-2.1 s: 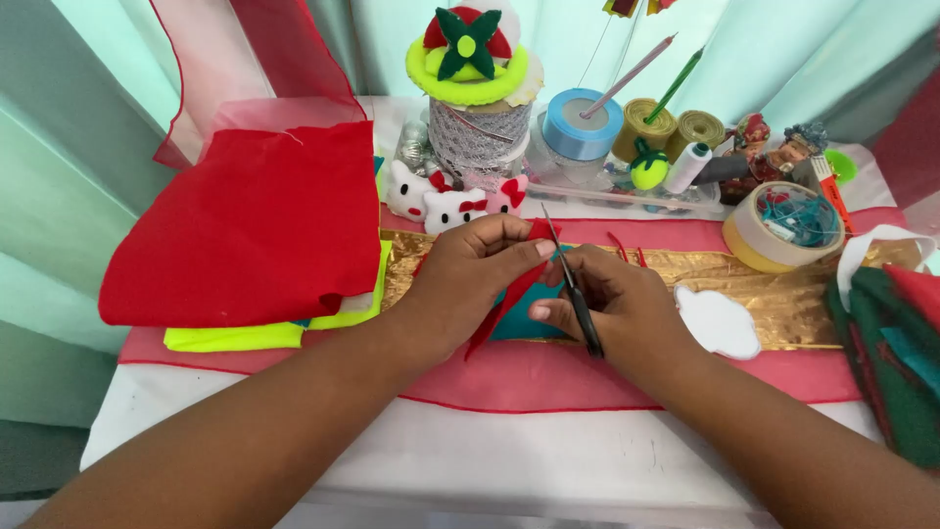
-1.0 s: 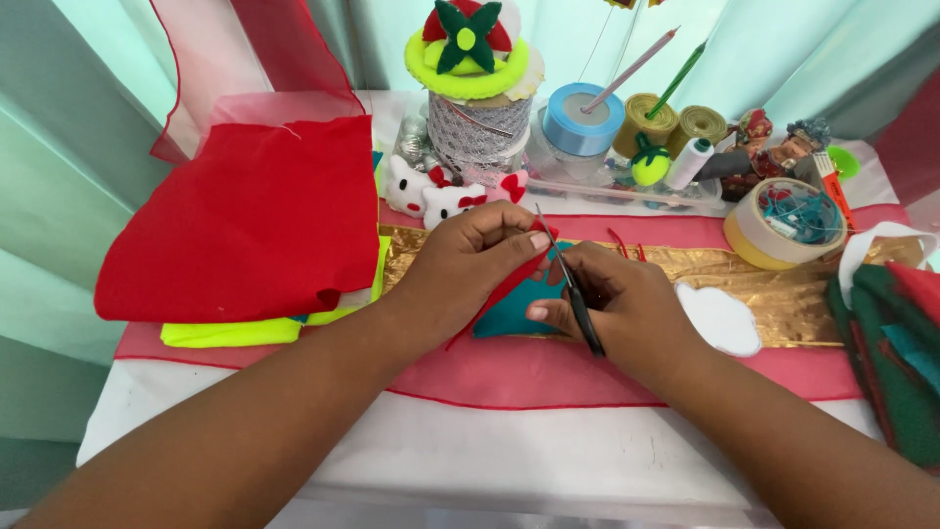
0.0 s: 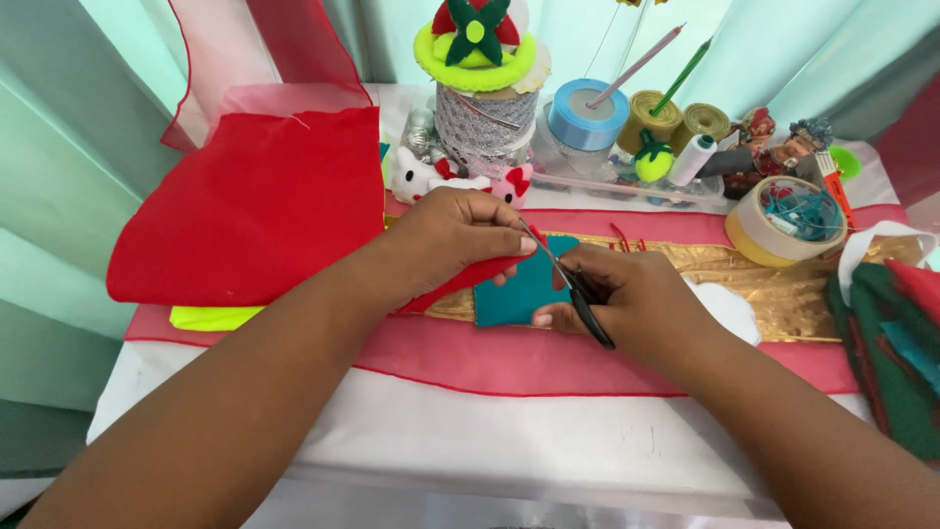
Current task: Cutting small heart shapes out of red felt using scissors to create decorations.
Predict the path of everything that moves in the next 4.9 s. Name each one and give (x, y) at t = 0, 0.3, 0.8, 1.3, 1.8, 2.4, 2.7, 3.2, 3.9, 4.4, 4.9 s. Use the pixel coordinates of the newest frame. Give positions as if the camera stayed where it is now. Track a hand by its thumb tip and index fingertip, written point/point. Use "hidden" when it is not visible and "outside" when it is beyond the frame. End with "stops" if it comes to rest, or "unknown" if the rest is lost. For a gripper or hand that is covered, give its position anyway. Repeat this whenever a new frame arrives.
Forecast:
black-handled scissors: (570, 285) (571, 299) (603, 251) (578, 275) (577, 273) (585, 270) (607, 264) (572, 284) (580, 281) stops
red felt strip: (470, 278) (452, 284) (515, 193) (470, 196) (465, 189) (472, 193) (454, 184) (460, 197) (475, 201) (475, 196) (473, 207)
left hand: (531, 246)/(531, 248) (518, 268)/(520, 268) (501, 164)/(491, 166) (548, 215)/(547, 230) (540, 213)/(537, 219) (547, 225)/(546, 236) (529, 199)/(532, 216) (539, 209)/(532, 214) (546, 241)/(542, 248) (551, 238)/(544, 238) (554, 244)/(556, 255)
right hand: (537, 314)/(554, 288) (550, 331)/(562, 297) (567, 275)/(583, 277) (539, 294)/(548, 273) (545, 300)/(551, 272) (539, 291)/(546, 265) (562, 292)/(574, 252) (535, 302)/(547, 273) (539, 298)/(558, 274) (540, 306)/(557, 273) (539, 305)/(552, 278)

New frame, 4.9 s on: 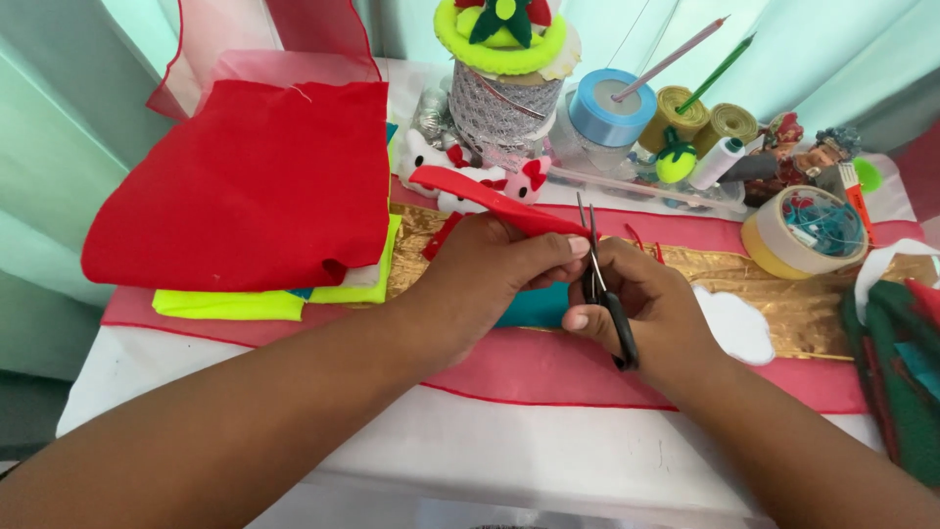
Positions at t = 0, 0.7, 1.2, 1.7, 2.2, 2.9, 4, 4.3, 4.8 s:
red felt strip: (493, 203) (495, 194) (495, 191) (491, 189) (497, 178) (547, 147) (532, 147) (544, 141) (558, 157)
left hand: (580, 248)/(579, 259) (568, 248)/(559, 222) (562, 261)/(544, 228) (566, 256)/(553, 242) (548, 269)/(542, 260) (551, 210)/(548, 223) (549, 200)/(543, 215) (553, 210)/(546, 193) (552, 233)/(539, 174)

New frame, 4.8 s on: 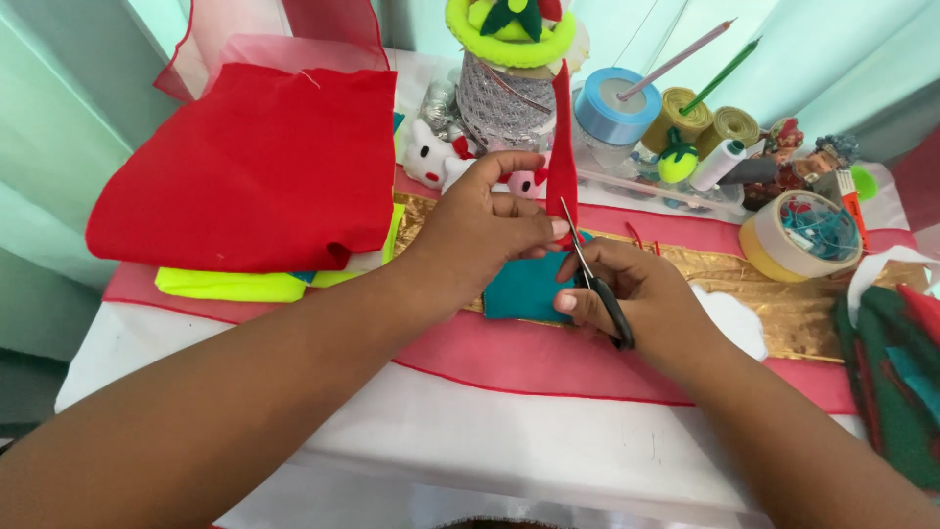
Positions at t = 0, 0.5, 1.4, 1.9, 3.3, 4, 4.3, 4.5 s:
black-handled scissors: (592, 278) (596, 281) (592, 284) (593, 279) (591, 283) (645, 252) (673, 225) (654, 236)
red felt strip: (562, 151) (569, 156) (583, 165) (577, 165) (550, 182) (558, 175) stops
small red felt heart: hidden hidden hidden hidden (554, 257) (581, 235) (596, 239) (585, 256)
left hand: (554, 226)/(543, 168) (563, 232)/(548, 170) (555, 244)/(545, 179) (541, 229)/(545, 175) (548, 250)/(563, 190) (571, 231)/(569, 231) (576, 237)/(574, 225) (584, 261)/(588, 196)
right hand: (558, 299)/(557, 278) (561, 303)/(564, 280) (562, 313)/(570, 288) (561, 316)/(564, 287) (562, 320)/(568, 294) (589, 270)/(614, 228) (614, 248)/(642, 222) (602, 267)/(626, 233)

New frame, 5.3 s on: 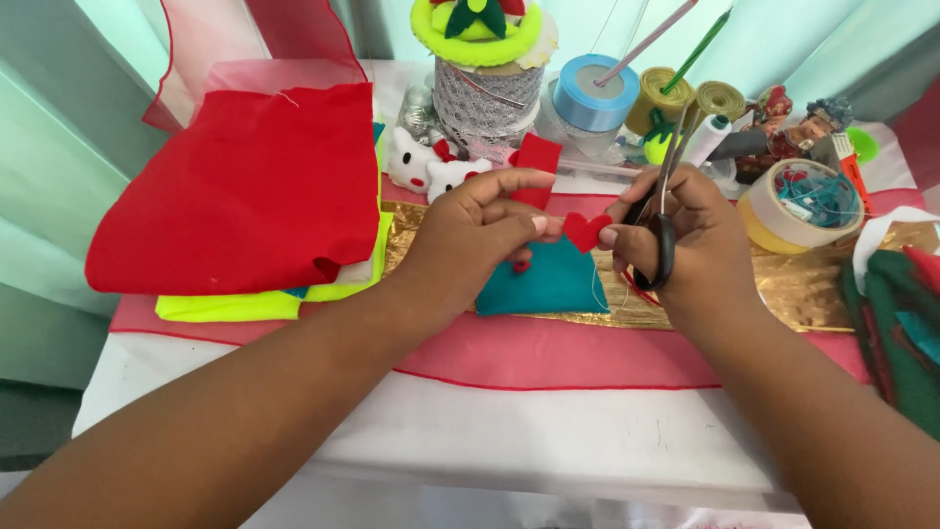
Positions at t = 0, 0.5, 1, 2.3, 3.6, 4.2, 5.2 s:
black-handled scissors: (660, 209) (661, 214) (636, 222) (667, 202) (610, 255) (582, 270) (580, 270)
small red felt heart: (585, 231) (582, 233) (578, 244) (569, 244) (553, 213) stops
left hand: (544, 220)/(554, 184) (563, 237)/(565, 236) (571, 248)/(560, 247) (568, 251)/(563, 213) (553, 222)/(547, 149) (544, 216)/(539, 148) (550, 218)/(535, 147)
right hand: (603, 232)/(630, 206) (599, 237)/(629, 212) (586, 245)/(608, 217) (612, 223)/(629, 203) (561, 288)/(585, 252) (544, 305)/(567, 259) (538, 302)/(566, 262)

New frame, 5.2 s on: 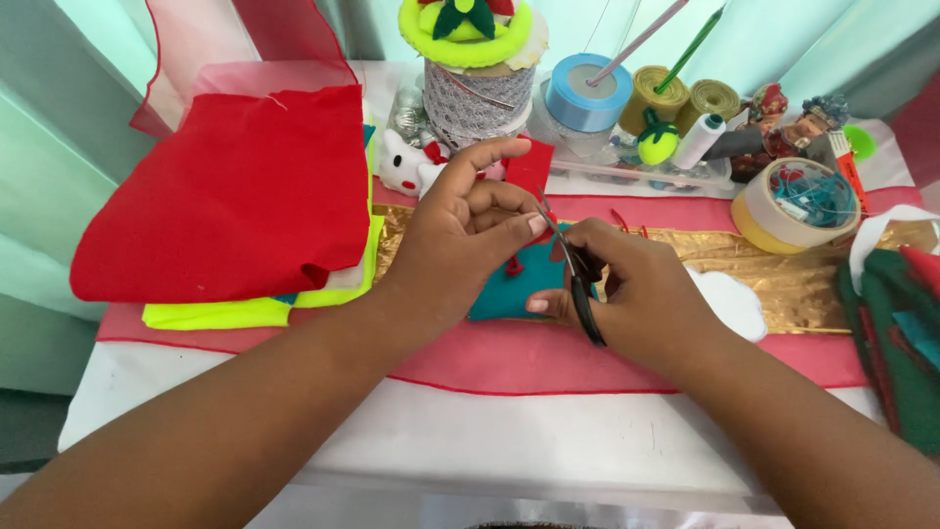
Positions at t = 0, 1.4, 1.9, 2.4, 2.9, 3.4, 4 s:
small red felt heart: (542, 215) (544, 225) (541, 225) (533, 226) (523, 230) (520, 227) (532, 220)
left hand: (541, 222)/(526, 149) (541, 225)/(525, 162) (539, 222)/(523, 158) (529, 224)/(518, 153) (521, 228)/(511, 149) (523, 225)/(510, 147) (528, 216)/(508, 149)
right hand: (531, 306)/(559, 265) (529, 303)/(551, 288) (524, 301)/(553, 284) (523, 301)/(556, 282) (521, 305)/(547, 279) (528, 304)/(551, 285) (531, 301)/(543, 284)

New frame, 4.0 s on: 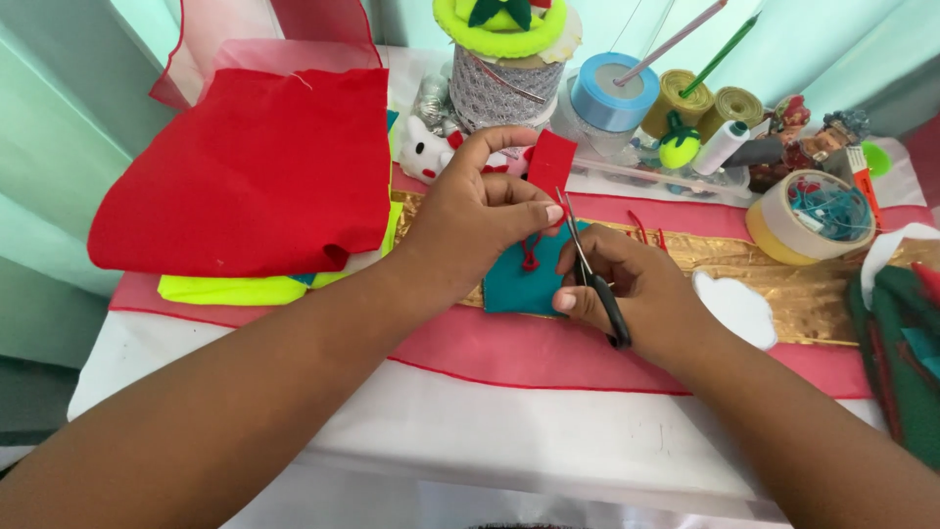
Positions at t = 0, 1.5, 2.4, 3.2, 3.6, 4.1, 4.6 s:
black-handled scissors: (586, 272) (584, 272) (604, 255) (647, 229) (653, 223) (651, 230) (631, 240)
small red felt heart: (558, 215) (555, 224) (543, 203) (566, 224) (547, 203) (546, 181) (529, 165)
left hand: (556, 210)/(538, 142) (552, 226)/(539, 148) (552, 215)/(536, 138) (573, 233)/(579, 217) (545, 188)/(547, 179) (547, 198)/(546, 143) (532, 181)/(537, 154)
right hand: (551, 296)/(563, 280) (544, 298)/(564, 272) (564, 277)/(584, 262) (592, 249)/(615, 202) (604, 241)/(620, 195) (604, 247)/(618, 210) (589, 263)/(605, 222)

